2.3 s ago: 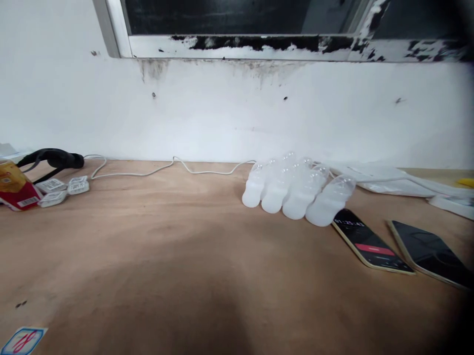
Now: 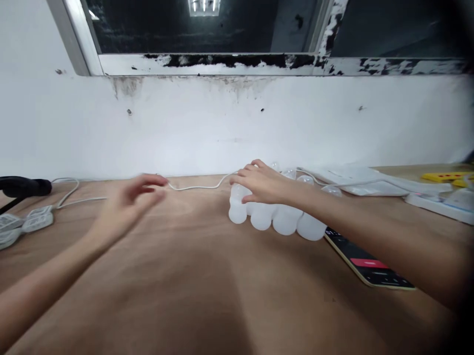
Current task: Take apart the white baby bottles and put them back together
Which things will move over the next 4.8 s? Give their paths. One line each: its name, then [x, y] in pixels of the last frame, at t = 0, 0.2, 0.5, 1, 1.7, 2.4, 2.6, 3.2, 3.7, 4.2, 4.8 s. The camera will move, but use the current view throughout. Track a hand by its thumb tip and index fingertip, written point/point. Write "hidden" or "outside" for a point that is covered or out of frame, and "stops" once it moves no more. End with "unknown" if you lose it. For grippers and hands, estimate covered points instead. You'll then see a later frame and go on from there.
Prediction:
white baby bottle body: [238, 205] [207, 202] [204, 272] [179, 216] [206, 233] [200, 233] [186, 229] [156, 196] stops
clear dome bottle cap: hidden [229, 189] [232, 250] [231, 226] [229, 193] stops
white bottle screw ring: hidden [221, 195] [218, 260] [175, 202] [214, 230] [212, 228] [209, 223] [219, 228] [205, 219] [202, 211] [193, 206]
clear bottle nipple: hidden hidden hidden [171, 189] hidden hidden [213, 216] [220, 223] [213, 214] [207, 206] [203, 202]
left hand: [167, 191]/[168, 182] [211, 213]/[209, 187] [210, 263]/[214, 239] [186, 208]/[174, 195] [204, 231]/[208, 221] [196, 236]/[198, 220] [187, 236]/[198, 222] [162, 197]/[157, 188] [196, 215]/[202, 200] [208, 216]/[208, 204] [194, 209]/[195, 198]
right hand: [243, 201]/[233, 183] [219, 203]/[223, 185] [218, 251]/[222, 237] [220, 199]/[219, 195] [208, 219]/[208, 225] [214, 212]/[209, 222] [217, 220]/[209, 211] [217, 225]/[216, 220] [206, 214]/[209, 214] [205, 201]/[207, 208] [203, 204]/[204, 199]

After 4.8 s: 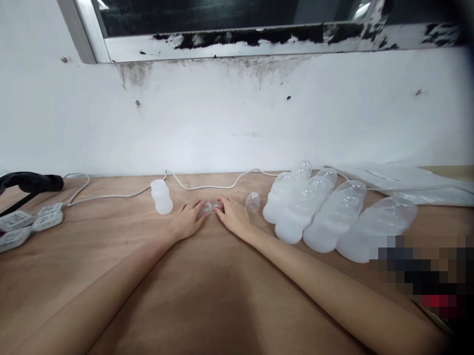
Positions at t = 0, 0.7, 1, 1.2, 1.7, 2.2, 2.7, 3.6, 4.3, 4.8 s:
white baby bottle body: hidden hidden hidden hidden hidden [229, 226] [212, 211] [185, 218] [198, 227] [196, 231]
clear dome bottle cap: hidden hidden hidden hidden hidden [251, 204] [234, 194] hidden hidden hidden
white bottle screw ring: hidden hidden hidden hidden hidden [238, 211] [221, 201] [194, 189] [218, 209] [220, 218]
clear bottle nipple: hidden hidden hidden hidden hidden hidden hidden [198, 179] [227, 202] [226, 212]
left hand: [207, 214]/[208, 200] [203, 213]/[206, 206] [204, 214]/[207, 206] [204, 214]/[207, 205] [204, 210]/[207, 198] [246, 227]/[243, 199] [233, 212]/[229, 192] [210, 189]/[203, 183] [226, 232]/[214, 210] [221, 239]/[217, 219]
right hand: [218, 208]/[218, 202] [238, 205]/[236, 196] [217, 209]/[216, 203] [220, 206]/[218, 204] [268, 190]/[271, 174] [244, 212]/[245, 201] [223, 199]/[224, 192] unknown

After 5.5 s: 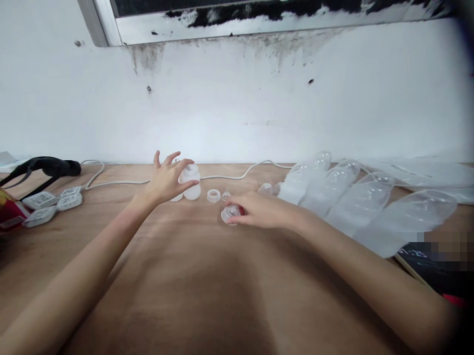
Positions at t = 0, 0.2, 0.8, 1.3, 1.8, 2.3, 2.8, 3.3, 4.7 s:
white bottle screw ring: [230, 215] [228, 220] [226, 219] [206, 208] hidden hidden hidden hidden hidden
clear bottle nipple: [235, 211] [232, 216] [229, 214] [244, 199] stops
left hand: [198, 182]/[194, 165] [194, 185]/[189, 170] [231, 230]/[232, 203] [203, 211]/[202, 211] [206, 207]/[206, 205] [207, 200]/[208, 200] [209, 199]/[215, 192] [215, 203]/[222, 196] [214, 204]/[219, 195]
right hand: [230, 220]/[227, 210] [226, 221]/[229, 217] [228, 216]/[227, 217] [244, 198]/[247, 194] [220, 198]/[214, 193] [242, 197]/[234, 186] [254, 193]/[251, 180] [261, 198]/[261, 183] [254, 200]/[251, 184]

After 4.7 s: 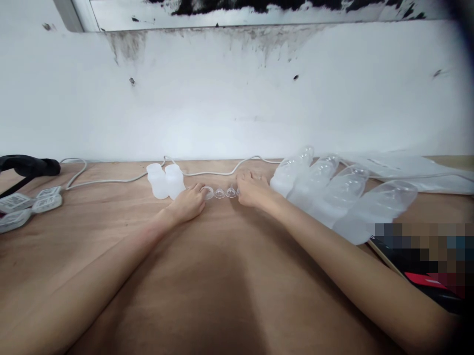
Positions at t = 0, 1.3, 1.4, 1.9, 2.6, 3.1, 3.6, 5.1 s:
white baby bottle body: hidden [212, 250] [211, 249] [182, 291] [181, 257] [181, 257] [207, 242] [195, 249]
clear dome bottle cap: hidden [245, 256] [244, 256] [251, 262] [261, 194] [262, 196] stops
white bottle screw ring: hidden [222, 250] [221, 248] [226, 257] [202, 226] [204, 229] [216, 235] [217, 242]
clear bottle nipple: hidden hidden hidden hidden [209, 219] [212, 222] hidden [230, 238]
left hand: [203, 200]/[208, 191] [252, 273]/[233, 244] [253, 274]/[234, 245] [249, 283]/[241, 263] [217, 234]/[208, 236] [219, 238]/[210, 238] [228, 258]/[215, 217] [211, 282]/[211, 246]
right hand: [243, 195]/[239, 179] [235, 262]/[233, 242] [237, 260]/[233, 239] [252, 263]/[241, 238] [257, 195]/[260, 183] [241, 187]/[239, 179] [209, 234]/[212, 224] [247, 321]/[223, 280]

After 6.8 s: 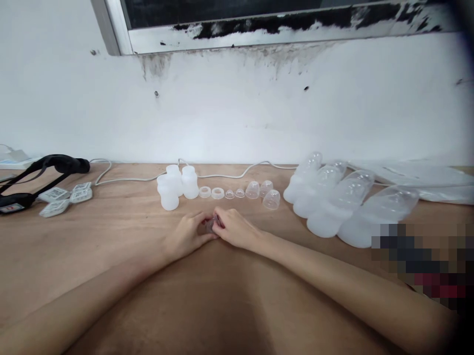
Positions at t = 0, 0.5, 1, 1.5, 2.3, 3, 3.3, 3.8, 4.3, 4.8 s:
white bottle screw ring: [210, 227] [209, 204] [217, 203] stops
clear bottle nipple: [216, 223] [221, 203] [234, 200] stops
white baby bottle body: hidden hidden hidden hidden [237, 222] [203, 227] [207, 221] [224, 237] [210, 237] [208, 236]
clear dome bottle cap: hidden hidden hidden hidden [254, 204] [264, 186] [257, 198] stops
white bottle screw ring: hidden hidden hidden hidden [243, 212] [217, 209] [216, 211] [231, 231] [232, 235] [233, 228]
clear bottle nipple: hidden hidden hidden hidden hidden [224, 202] [223, 204] [229, 210] [236, 217] [243, 225]
left hand: [217, 236]/[216, 221] [207, 209]/[206, 201] [213, 208]/[215, 196] [214, 209]/[213, 198] [253, 222]/[248, 199] [235, 221]/[223, 195] [230, 222]/[220, 199] [242, 250]/[232, 215] [224, 254]/[222, 230] [226, 247]/[224, 221]
right hand: [216, 222]/[217, 223] [220, 203]/[222, 200] [234, 203]/[234, 201] [292, 162]/[300, 151] [236, 203]/[238, 201] [258, 194]/[258, 181] [255, 203]/[256, 191] [226, 230]/[225, 232] [240, 252]/[227, 245] [246, 232]/[238, 224]

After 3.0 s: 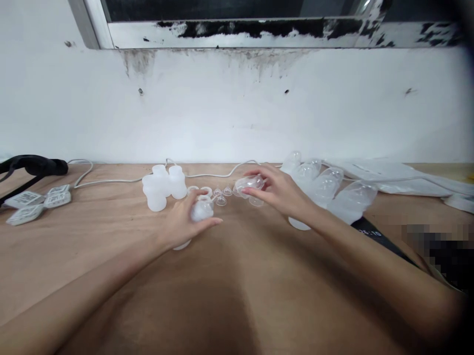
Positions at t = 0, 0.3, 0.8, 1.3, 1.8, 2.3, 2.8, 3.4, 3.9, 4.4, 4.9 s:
white baby bottle body: [189, 227] [193, 220] [210, 235] [196, 236] [194, 235] [176, 193] [173, 191] stops
clear dome bottle cap: [248, 184] [243, 196] [242, 197] [242, 197] [242, 197] [242, 197] [242, 197] [242, 197] [242, 197] [242, 197] hidden
white bottle screw ring: [203, 208] [203, 210] [217, 229] [218, 233] [219, 226] [220, 230] [213, 228] [209, 224] [215, 231] [194, 227] [192, 203]
clear bottle nipple: [210, 201] [209, 203] [215, 209] [221, 215] [228, 222] [227, 228] [218, 225] [215, 220] [223, 219] [221, 221] [232, 198]
left hand: [220, 219]/[209, 194] [215, 220]/[207, 199] [228, 246]/[219, 213] [210, 252]/[209, 229] [212, 245]/[211, 220] [184, 197]/[175, 179] [178, 193]/[175, 173] [215, 232]/[213, 216] [218, 238]/[215, 222] [190, 232]/[198, 221] [188, 210]/[192, 211]
right hand: [242, 192]/[242, 179] [241, 201]/[242, 189] [212, 228]/[211, 230] [225, 249]/[212, 243] [231, 230]/[223, 222] [230, 234]/[224, 224] [214, 228]/[218, 222] [211, 221]/[207, 221] [219, 227]/[218, 225] [224, 221]/[224, 218] [230, 195]/[233, 189]

